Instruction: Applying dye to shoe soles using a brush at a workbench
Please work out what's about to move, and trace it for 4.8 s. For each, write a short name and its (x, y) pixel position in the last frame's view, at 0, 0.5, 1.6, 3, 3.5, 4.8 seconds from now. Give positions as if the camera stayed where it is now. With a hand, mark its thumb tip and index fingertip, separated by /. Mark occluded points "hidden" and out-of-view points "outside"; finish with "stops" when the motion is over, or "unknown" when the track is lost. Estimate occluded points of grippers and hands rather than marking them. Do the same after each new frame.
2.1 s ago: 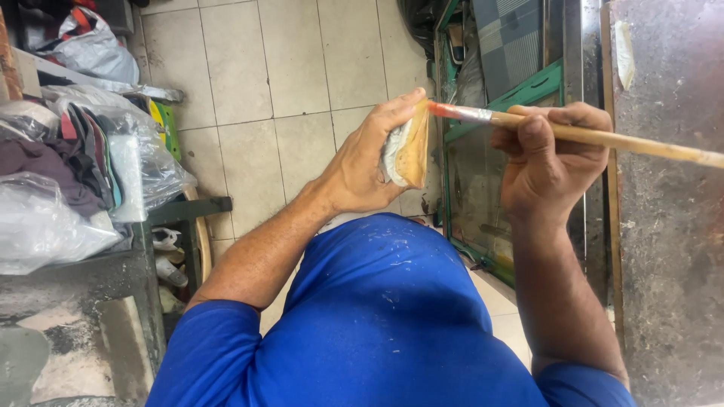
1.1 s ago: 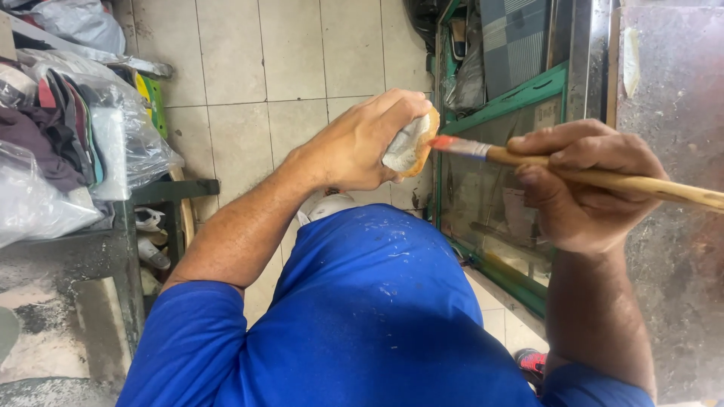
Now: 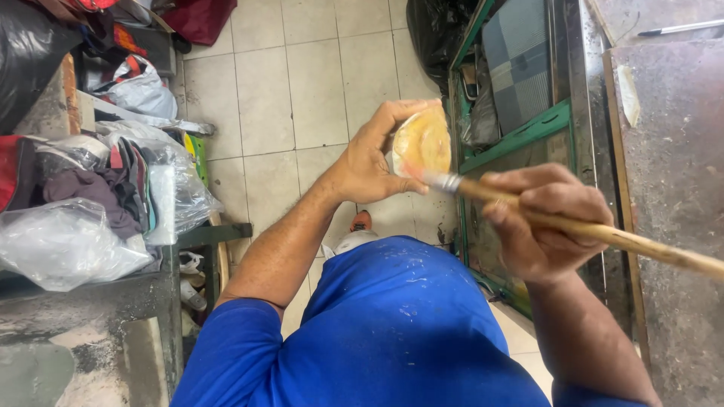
white shoe with tan sole: (423, 146) (403, 139) (421, 115) (630, 180) (628, 169) (613, 200)
long wooden paintbrush: (566, 224) (554, 162) outside outside outside outside
left hand: (427, 195)/(425, 108) (419, 173)/(409, 101) (413, 145)/(430, 88) (638, 155)/(647, 128) (641, 141)/(643, 116) (620, 174)/(632, 145)
right hand: (510, 193)/(542, 192) (505, 144)/(537, 144) outside outside outside outside

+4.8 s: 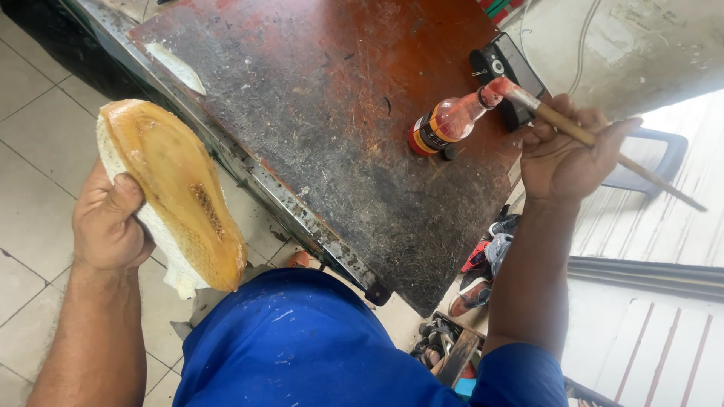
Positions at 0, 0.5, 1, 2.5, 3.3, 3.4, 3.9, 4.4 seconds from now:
white shoe with tan sole: (173, 194) (174, 222) outside outside outside outside outside outside
long wooden paintbrush: (594, 141) (434, 171) (21, 249) outside outside outside outside outside
left hand: (127, 178)/(147, 134) (135, 202)/(149, 159) outside/(20, 228) outside outside outside outside outside
right hand: (628, 120)/(584, 111) (537, 119)/(536, 87) outside/(31, 226) outside outside outside outside outside

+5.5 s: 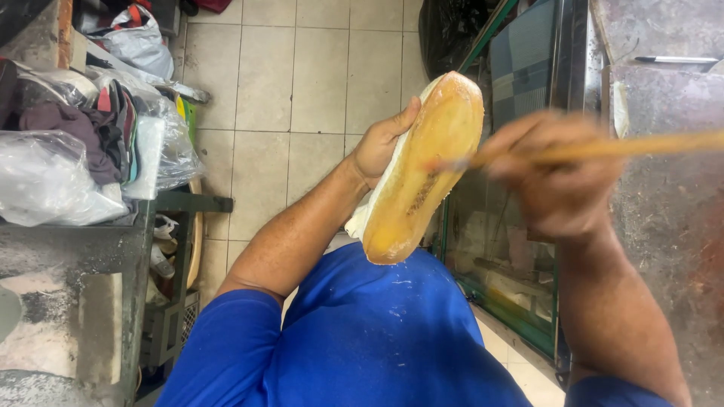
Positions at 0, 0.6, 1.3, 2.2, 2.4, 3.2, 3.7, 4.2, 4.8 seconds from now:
white shoe with tan sole: (421, 168) (409, 170) (397, 176) (361, 139) (362, 132) (385, 144) (386, 141) (382, 157) (375, 155)
long wooden paintbrush: (583, 151) (576, 131) (561, 154) (484, 228) (491, 185) (571, 125) (543, 205) (597, 108) (587, 121)
left hand: (415, 102)/(462, 128) (405, 100)/(447, 125) (393, 104)/(432, 129) (357, 79)/(396, 94) (355, 70)/(396, 87) (380, 77)/(425, 100) (373, 73)/(428, 96) (369, 92)/(418, 114) (360, 89)/(424, 115)
right hand: (498, 158)/(524, 148) (497, 133)/(508, 159) (484, 126)/(499, 138) (415, 152)/(425, 158) (417, 123)/(430, 132) (505, 104)/(507, 117) (473, 146)/(479, 168) (546, 92)/(547, 105) (540, 98)/(547, 115)

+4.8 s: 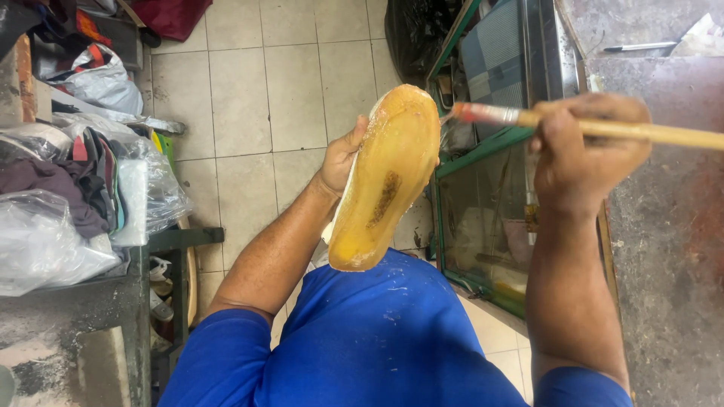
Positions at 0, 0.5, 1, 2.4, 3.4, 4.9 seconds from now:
long wooden paintbrush: (594, 128) (609, 100) (592, 168) (578, 145) (592, 111) (591, 136)
left hand: (362, 115)/(426, 132) (373, 130)/(411, 150) (365, 118)/(413, 129) (358, 102)/(411, 112) (368, 138)/(400, 158) (373, 109)/(408, 129)
right hand: (545, 109)/(555, 126) (551, 80)/(571, 92) (518, 153)/(527, 156) (520, 145)/(535, 145) (541, 86)/(555, 93) (516, 132)/(526, 133)

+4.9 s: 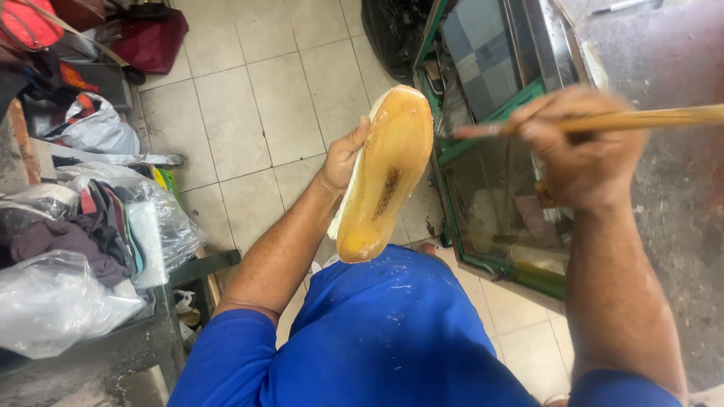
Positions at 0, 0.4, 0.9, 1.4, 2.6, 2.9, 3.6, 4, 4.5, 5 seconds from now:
white shoe with tan sole: (384, 174) (409, 172) (466, 200) (622, 302) (701, 237) (690, 231) (668, 224) (663, 220) (651, 218) (658, 206)
long wooden paintbrush: (594, 122) (610, 159) outside outside outside outside outside outside outside hidden
left hand: (366, 122)/(404, 136) (404, 115)/(440, 140) (477, 134)/(502, 154) (614, 294)/(633, 282) (689, 234)/(700, 209) (650, 239)/(670, 195) (613, 271)/(621, 216) (604, 268)/(613, 219) (598, 260)/(610, 208) (589, 245)/(627, 198)
right hand: (515, 127)/(526, 127) (532, 157)/(543, 148) outside outside outside outside outside outside outside unknown

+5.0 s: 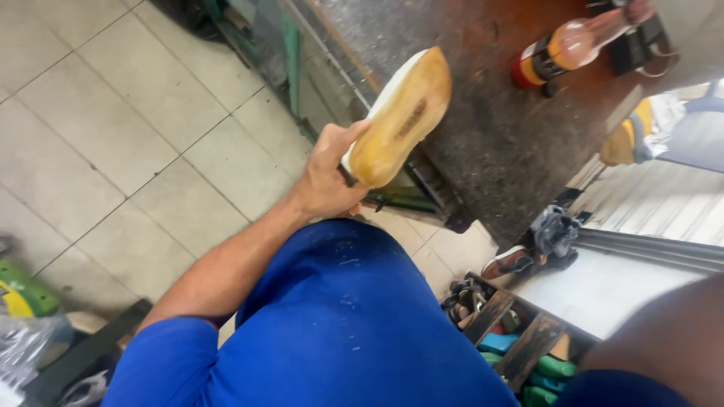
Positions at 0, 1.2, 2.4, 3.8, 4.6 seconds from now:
white shoe with tan sole: (398, 118) (408, 118) (405, 115) (405, 113) (415, 107)
long wooden paintbrush: hidden (553, 98) (549, 87) (535, 113) outside
left hand: (367, 179)/(366, 124) (395, 180)/(373, 118) (388, 175)/(368, 118) (385, 174)/(370, 117) (401, 166)/(378, 102)

